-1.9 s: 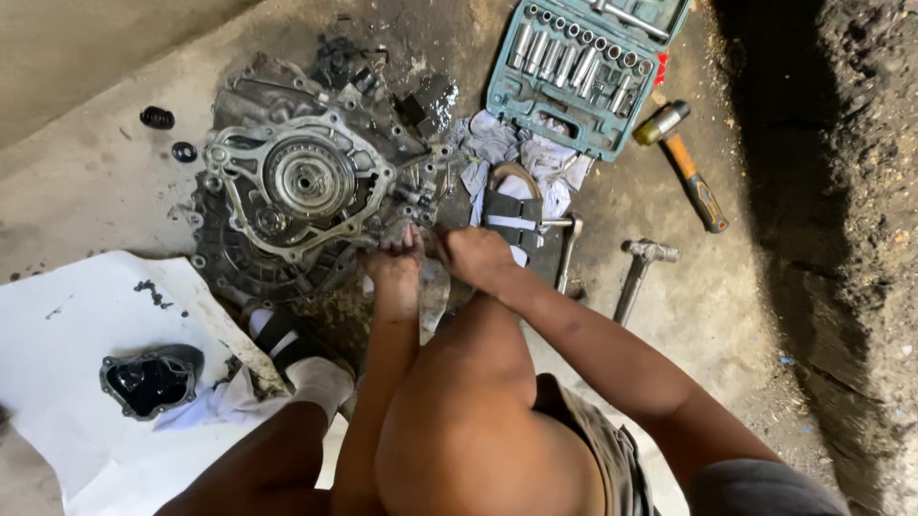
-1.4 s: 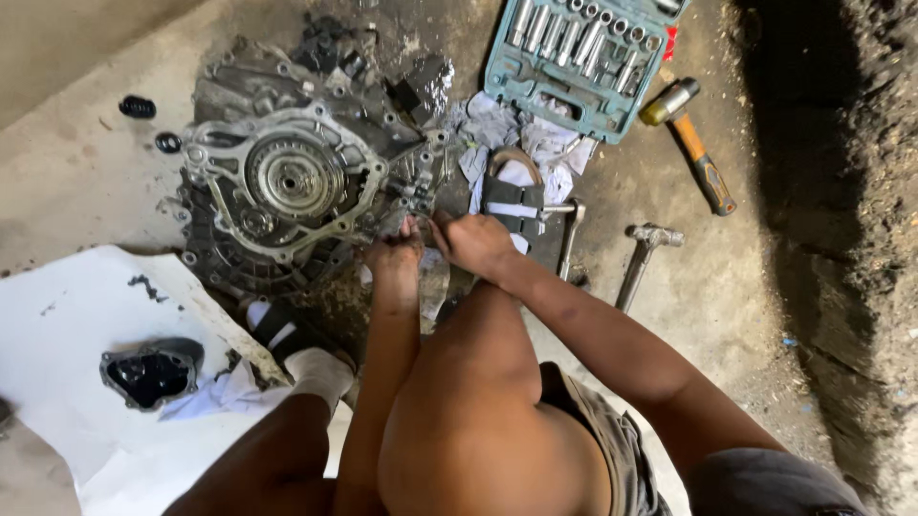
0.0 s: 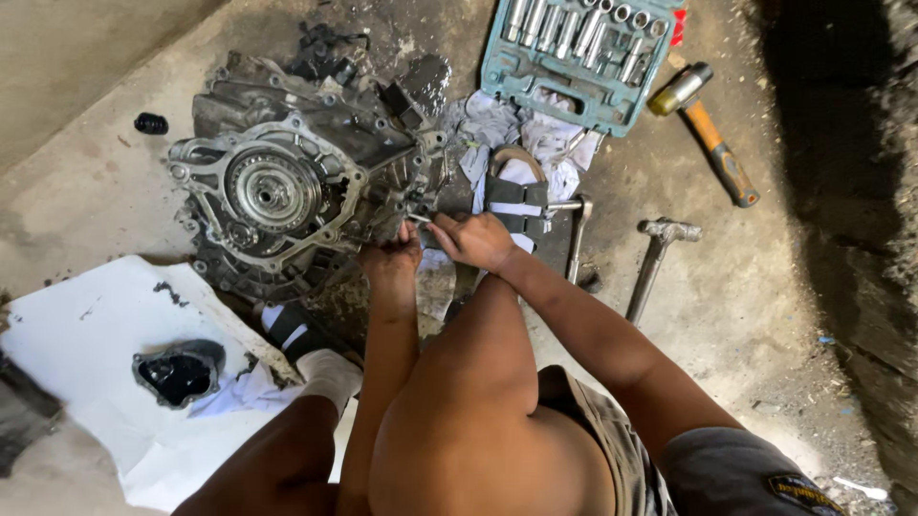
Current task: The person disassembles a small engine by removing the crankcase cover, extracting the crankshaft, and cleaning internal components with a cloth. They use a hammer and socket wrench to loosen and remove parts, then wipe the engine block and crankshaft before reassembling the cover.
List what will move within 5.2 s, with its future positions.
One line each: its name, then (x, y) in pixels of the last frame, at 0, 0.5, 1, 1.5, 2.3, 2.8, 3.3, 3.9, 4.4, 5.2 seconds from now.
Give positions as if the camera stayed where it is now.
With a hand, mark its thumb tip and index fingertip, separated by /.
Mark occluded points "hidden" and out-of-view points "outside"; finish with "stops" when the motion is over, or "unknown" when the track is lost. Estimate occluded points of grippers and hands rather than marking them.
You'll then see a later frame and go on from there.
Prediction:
orange-handled screwdriver: (429, 224) (424, 220) (412, 222) (412, 222) (454, 222) (447, 224) (448, 216) (553, 203) (626, 232) (614, 229)
left hand: (359, 216)/(374, 210) (364, 231)/(382, 210) (367, 226)/(386, 200) (378, 231)/(401, 200) (379, 208)/(403, 174) (387, 217)/(413, 183) (383, 211)/(405, 185) (369, 231)/(379, 216) (339, 252)/(361, 243) (307, 307)/(336, 267)
right hand: (426, 227)/(435, 221) (432, 237)/(441, 238) (419, 238)/(424, 232) (416, 243)/(417, 234) (460, 234)/(471, 222) (458, 233)/(467, 225) (451, 229)/(462, 223) (530, 199)/(545, 192) (608, 224)/(625, 211) (526, 151)/(529, 135)

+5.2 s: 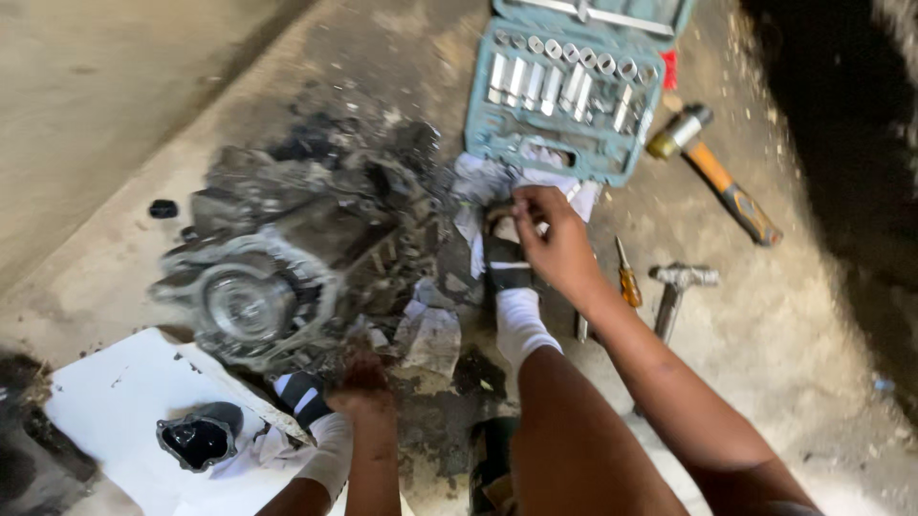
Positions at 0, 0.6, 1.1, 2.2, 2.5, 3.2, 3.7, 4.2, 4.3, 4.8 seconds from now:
grey metal engine crankcase with gears: (294, 251) (294, 251) (316, 262) (306, 264) (342, 265) (329, 264) (333, 264) (326, 245) stops
left hand: (319, 368)/(347, 325) (300, 371)/(304, 347) (351, 354)/(361, 338) (222, 271)/(257, 291) (244, 184)/(265, 206) (315, 366)/(345, 341) (286, 353)/(312, 322) (221, 269)/(248, 262) (212, 229)/(235, 231) (130, 278)/(164, 259)
right hand: (519, 211)/(521, 195) (300, 109)/(318, 111) (270, 140)/(296, 130) (410, 133)/(415, 160) (494, 206)/(473, 225) (238, 111)/(282, 101) (261, 135)/(302, 111) (395, 75)/(431, 93) (435, 92)/(460, 123) (534, 166)/(549, 182)

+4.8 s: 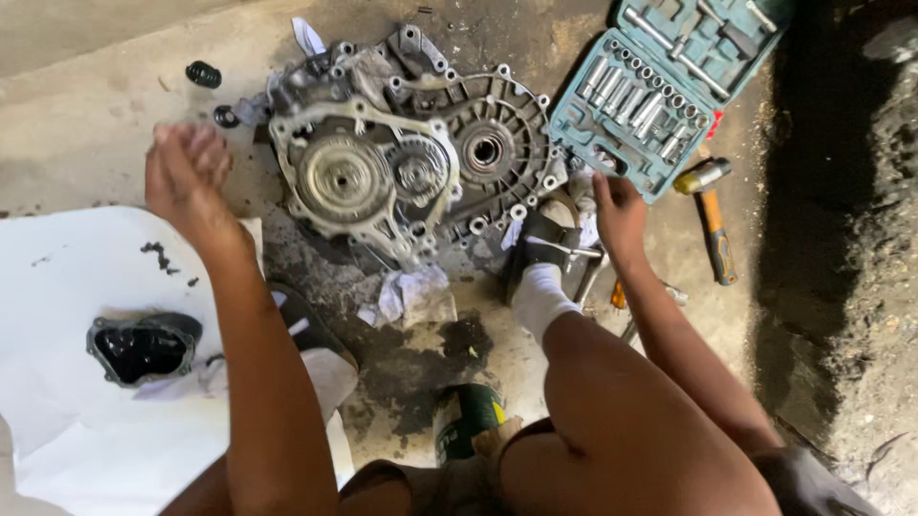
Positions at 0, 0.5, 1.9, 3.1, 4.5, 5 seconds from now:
orange-handled screwdriver: (620, 292) (626, 279) (441, 296) (425, 279) (492, 270) (480, 260)
left hand: (168, 137)/(200, 130) (309, 300)/(282, 276) (295, 426)/(246, 406) (314, 432)/(267, 413) (331, 380)/(283, 363) (330, 365)/(282, 348)
right hand: (595, 166)/(596, 186) (598, 269)/(608, 264) (433, 285)/(436, 274) (416, 265)/(417, 273) (465, 251)/(471, 234) (458, 242)/(468, 229)

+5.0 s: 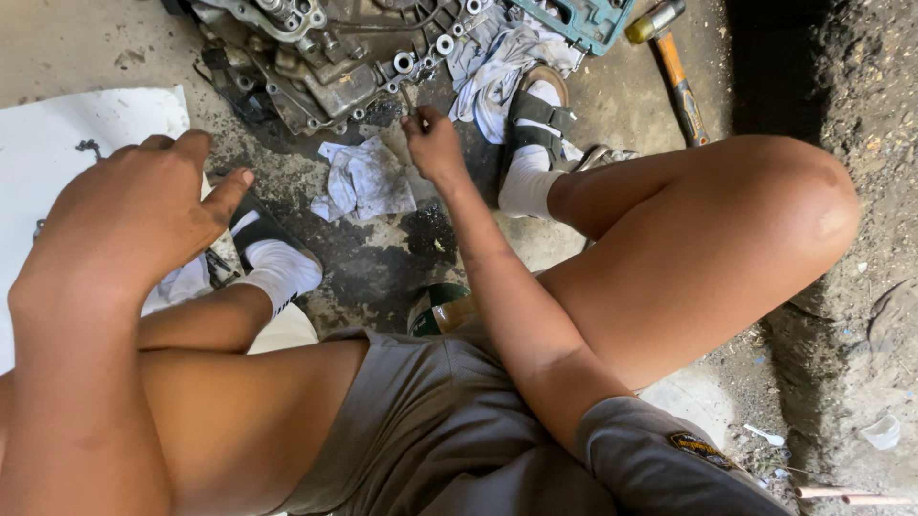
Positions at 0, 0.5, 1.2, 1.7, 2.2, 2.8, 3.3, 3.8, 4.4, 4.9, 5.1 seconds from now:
orange-handled screwdriver: (419, 118) (426, 117) (434, 69) (428, 72) (412, 73) (453, 161) (454, 143) (457, 162) (449, 165) stops
left hand: (234, 175)/(186, 168) (243, 162)/(193, 159) (279, 177)/(239, 161) (274, 170)/(235, 152) (276, 181)/(240, 160) (275, 184)/(246, 160) (260, 189)/(228, 172) (238, 180)/(202, 164) (239, 187)/(207, 177) (233, 173)/(206, 176) (236, 166)/(213, 175)
right hand: (398, 107)/(411, 101) (402, 101)/(413, 95) (402, 66)/(418, 84) (398, 69)/(419, 86) (394, 68)/(409, 80) (444, 150)/(456, 151) (428, 140)/(439, 133) (440, 175)/(450, 185) (429, 176)/(444, 187) stops

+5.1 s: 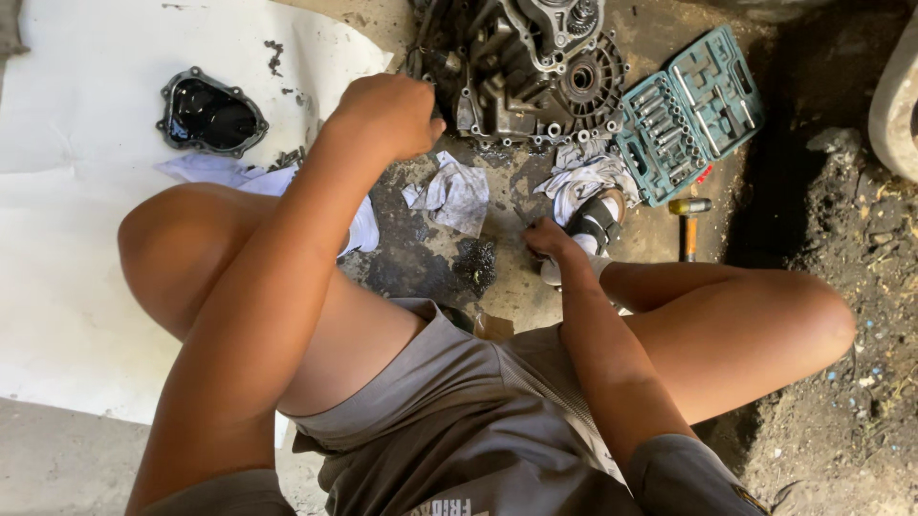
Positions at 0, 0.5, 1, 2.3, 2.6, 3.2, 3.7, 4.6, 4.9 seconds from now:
orange-handled screwdriver: (531, 226) (525, 229) (503, 221) (502, 225) stops
left hand: (437, 128)/(408, 125) (434, 126)/(403, 125) (425, 143)/(395, 132) (394, 160)/(367, 136) (395, 160)/(369, 137) (398, 158)/(373, 138) (409, 159)/(386, 136) (457, 90)/(464, 119) (454, 91)/(458, 116)
right hand: (511, 230)/(517, 244) (507, 232)/(513, 246) (486, 221)/(488, 223) (498, 229)/(499, 221) (498, 231)/(499, 219) (496, 229)/(499, 219) (498, 228)/(499, 223) (480, 216)/(484, 216) (479, 216)/(483, 217)

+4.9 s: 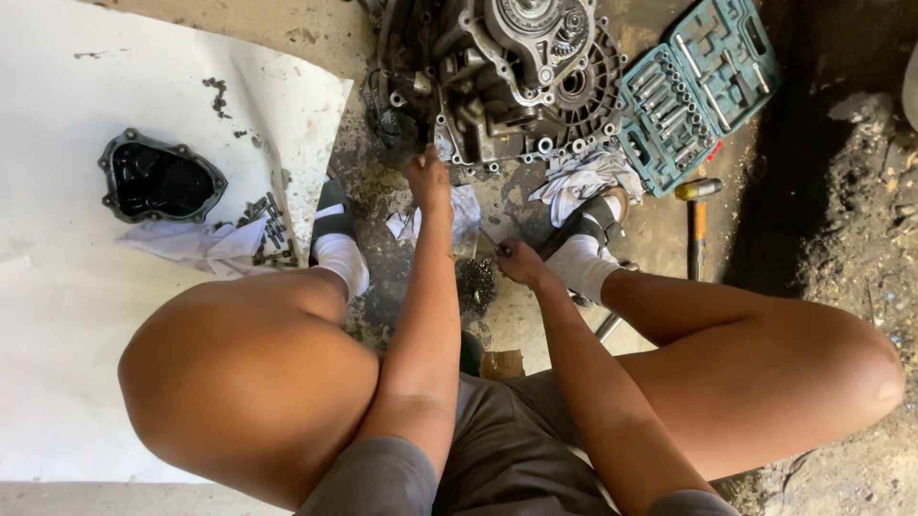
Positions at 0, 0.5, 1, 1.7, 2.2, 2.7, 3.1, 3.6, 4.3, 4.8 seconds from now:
grey metal engine crankcase with gears: (502, 83) (502, 83) (502, 83) (489, 73) (478, 157) (485, 117) (510, 75) (526, 15) (524, 4) outside
left hand: (425, 113)/(434, 136) (425, 127)/(439, 136) (432, 117)/(431, 134) (399, 145)/(402, 140) (387, 216)/(388, 224) (382, 174)/(365, 199) (406, 122)/(382, 143) (420, 40)/(389, 72) outside outside
right hand: (470, 243)/(475, 242) (557, 240)/(562, 223) (818, 218)/(799, 207) (595, 92)/(575, 111) (588, 177)/(574, 194) (598, 166)/(592, 190) (615, 121)/(610, 156) (631, 55)/(627, 86) (664, 213)/(652, 226) (588, 323)/(606, 326)

